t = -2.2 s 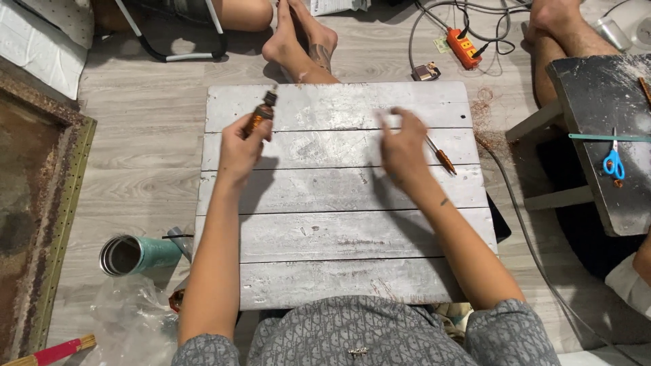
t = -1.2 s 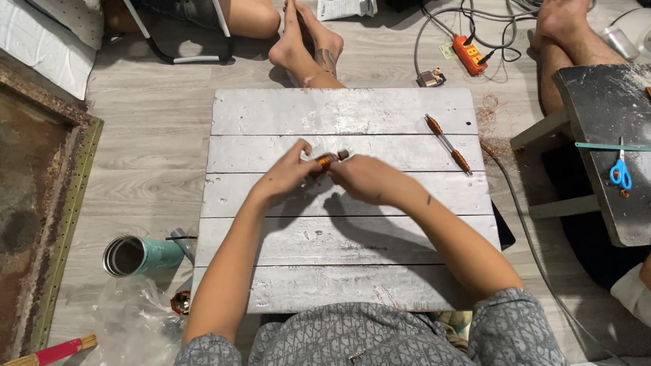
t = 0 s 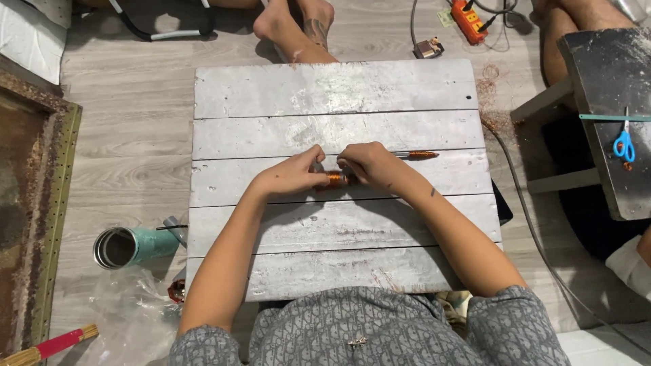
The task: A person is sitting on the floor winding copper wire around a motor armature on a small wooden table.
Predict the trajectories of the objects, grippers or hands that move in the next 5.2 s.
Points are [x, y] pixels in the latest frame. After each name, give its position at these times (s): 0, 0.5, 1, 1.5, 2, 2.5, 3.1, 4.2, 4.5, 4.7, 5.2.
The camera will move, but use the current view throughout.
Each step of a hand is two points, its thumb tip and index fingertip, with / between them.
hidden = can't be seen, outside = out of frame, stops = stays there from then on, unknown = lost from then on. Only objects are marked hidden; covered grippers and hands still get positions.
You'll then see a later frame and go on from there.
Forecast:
copper-wound motor armature: [333, 179] [330, 151] [303, 119] [223, 96] [174, 95] [212, 96] [301, 131] [317, 154] [332, 188] [327, 157] [325, 149]
pen-like stick wrapped with copper wire: [400, 156] [400, 156] [348, 158] [368, 126] [424, 116] [426, 113] [404, 149] stops
left hand: [331, 182]/[319, 167] [332, 160]/[329, 150] [316, 125]/[312, 135] [226, 92]/[234, 93] [171, 89]/[184, 89] [220, 89]/[224, 96] [317, 146]/[313, 132] [316, 155]/[304, 139] [331, 189]/[319, 170] [326, 163]/[315, 148] [327, 155]/[317, 135]
right hand: [346, 159]/[346, 166] [338, 164]/[338, 161] [339, 160]/[339, 152] [378, 133]/[363, 122] [417, 111]/[409, 114] [422, 112]/[424, 102] [321, 153]/[321, 149] [336, 177]/[329, 181] [347, 143]/[346, 150] [340, 160]/[340, 164] [340, 164]/[342, 173]

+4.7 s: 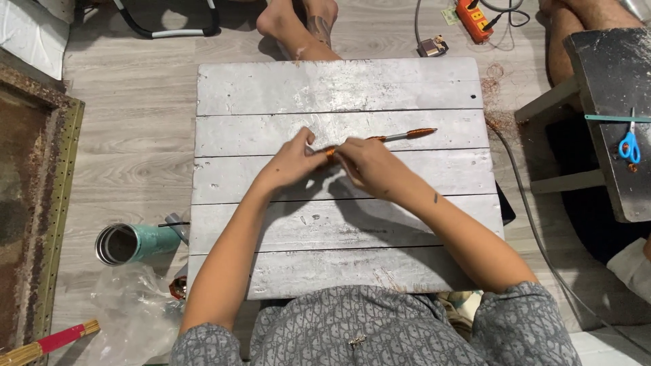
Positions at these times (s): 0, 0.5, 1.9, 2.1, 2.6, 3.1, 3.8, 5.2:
copper-wound motor armature: [329, 155] [327, 146] [329, 154] [327, 147] [323, 136] [296, 116] [248, 110] [222, 103]
pen-like stick wrapped with copper wire: [398, 136] [398, 136] [398, 136] [398, 136] [391, 153] [386, 140] [365, 143] [415, 160]
left hand: [328, 160]/[317, 146] [329, 152]/[319, 132] [335, 166]/[328, 145] [331, 158]/[324, 137] [341, 145]/[327, 130] [307, 114]/[304, 107] [240, 99]/[251, 106] [212, 91]/[224, 97]
right hand: [342, 157]/[342, 162] [342, 161]/[344, 170] [348, 152]/[341, 148] [344, 155]/[337, 145] [344, 157]/[340, 138] [371, 141]/[355, 126] [354, 153]/[354, 134] [402, 169]/[389, 151]

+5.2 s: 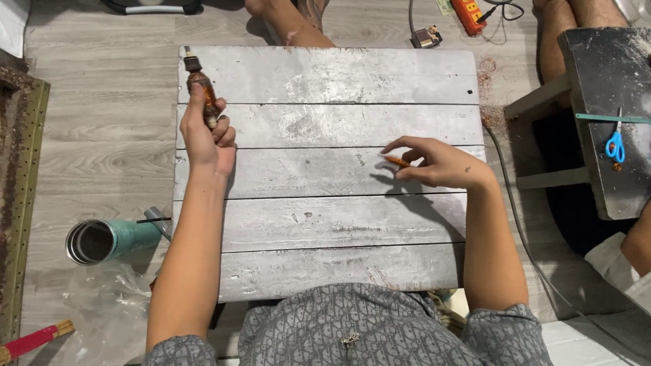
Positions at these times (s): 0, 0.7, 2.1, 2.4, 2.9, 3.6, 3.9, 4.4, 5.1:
copper-wound motor armature: [203, 97] [202, 97] [310, 168] [311, 161] [301, 134] [328, 166] [316, 140] [305, 128] [233, 103]
pen-like stick wrapped with copper wire: [418, 169] [431, 126] [434, 116] [434, 116] [434, 116] [434, 116] [434, 116] [369, 150] [395, 160]
left hand: [192, 83]/[206, 90] [192, 78]/[205, 89] [312, 171]/[315, 150] [316, 167]/[308, 152] [293, 137]/[294, 124] [324, 172]/[315, 143] [314, 141]/[319, 135] [309, 126]/[312, 126] [231, 96]/[238, 102]
right hand: [399, 172]/[385, 152] [409, 120]/[406, 112] [333, 139]/[319, 137] [326, 148]/[325, 148] [317, 154]/[315, 159] [336, 152]/[337, 151] [332, 154]/[329, 152] [347, 160]/[346, 143] [373, 162]/[356, 143]

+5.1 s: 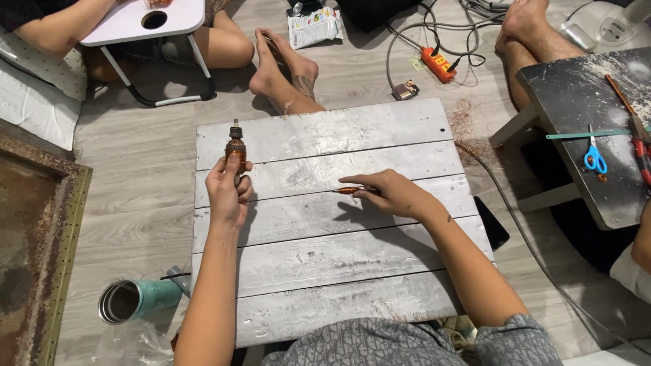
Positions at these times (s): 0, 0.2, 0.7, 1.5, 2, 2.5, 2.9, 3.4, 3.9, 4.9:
copper-wound motor armature: [235, 159] [231, 158] [196, 154] [202, 153] [280, 170] [289, 185] [315, 214] [304, 206] [311, 193] [319, 196]
pen-like stick wrapped with copper wire: [368, 189] [377, 187] [406, 184] [415, 155] [396, 164] stops
left hand: [233, 154]/[240, 157] [228, 153]/[233, 158] [188, 149]/[195, 155] [198, 147]/[203, 153] [287, 175]/[284, 164] [279, 181]/[296, 174] [304, 211]/[304, 195] [292, 202]/[289, 187] [305, 191]/[297, 177] [307, 188]/[312, 182]
right hand: [354, 194]/[339, 180] [363, 194]/[350, 184] [394, 189]/[387, 186] [404, 148]/[410, 150] [347, 173]/[342, 154] [312, 203]/[320, 226] [319, 193]/[321, 191] [337, 216]/[334, 217] [320, 206]/[320, 209] [329, 197]/[313, 188]

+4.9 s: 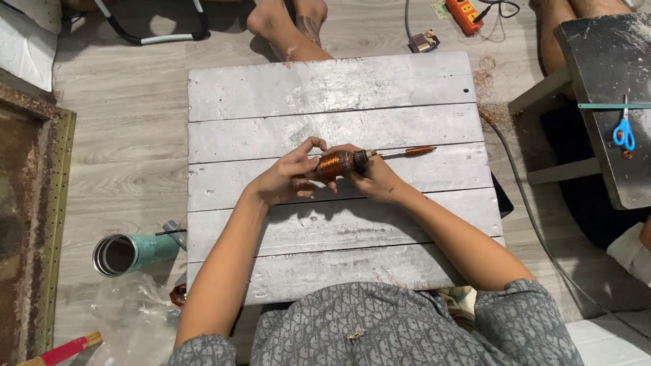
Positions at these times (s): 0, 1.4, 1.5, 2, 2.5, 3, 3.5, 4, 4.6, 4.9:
copper-wound motor armature: [333, 165] [327, 147] [328, 152] [344, 178] [338, 159] [339, 151] [309, 136] [283, 120] [247, 114] [218, 109]
pen-like stick wrapped with copper wire: [398, 155] [398, 155] [398, 155] [398, 155] [398, 155] [370, 135] [375, 152] [380, 162] [395, 159] [411, 159]
left hand: [319, 156]/[326, 149] [333, 158]/[333, 140] [332, 162]/[335, 145] [340, 186]/[336, 162] [328, 173]/[326, 148] [336, 166]/[330, 141] [311, 147]/[300, 125] [293, 127]/[276, 110] [245, 109]/[255, 116] [207, 99]/[222, 111]
right hand: [343, 166]/[326, 155] [339, 155]/[344, 160] [343, 155]/[346, 161] [351, 161]/[348, 160] [336, 166]/[335, 158] [372, 141]/[356, 126] [372, 155]/[366, 139] [366, 166]/[358, 158] [383, 163]/[375, 156] [401, 163]/[392, 157]

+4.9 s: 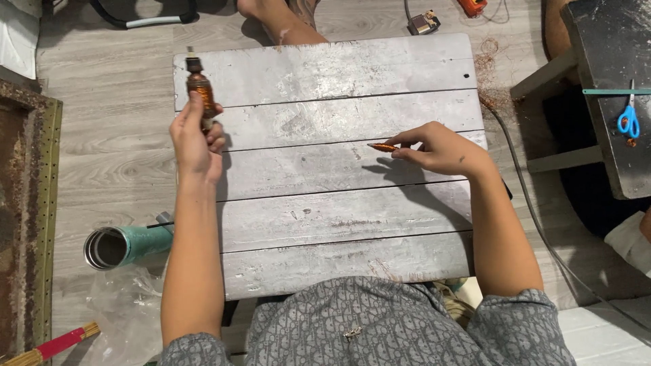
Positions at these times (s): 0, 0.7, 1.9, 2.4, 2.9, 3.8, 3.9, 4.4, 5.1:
copper-wound motor armature: [201, 97] [142, 98] [168, 92] [271, 120] [295, 162] [322, 186] [319, 173] [316, 162] [311, 144]
pen-like stick wrapped with copper wire: [407, 151] [439, 145] [436, 110] [442, 98] stops
left hand: [188, 87]/[207, 99] [125, 96]/[148, 92] [157, 88]/[175, 100] [275, 124]/[275, 113] [283, 160]/[294, 134] [308, 179]/[304, 161] [307, 168]/[303, 152] [307, 161]/[295, 141] [298, 150]/[290, 134]
right hand: [397, 154]/[388, 147] [428, 152]/[419, 151] [418, 108]/[418, 99] [291, 157]/[283, 141] [323, 162]/[325, 164] [329, 148]/[329, 154] [328, 154]/[330, 156] [317, 177]/[320, 187] [323, 172]/[325, 178]

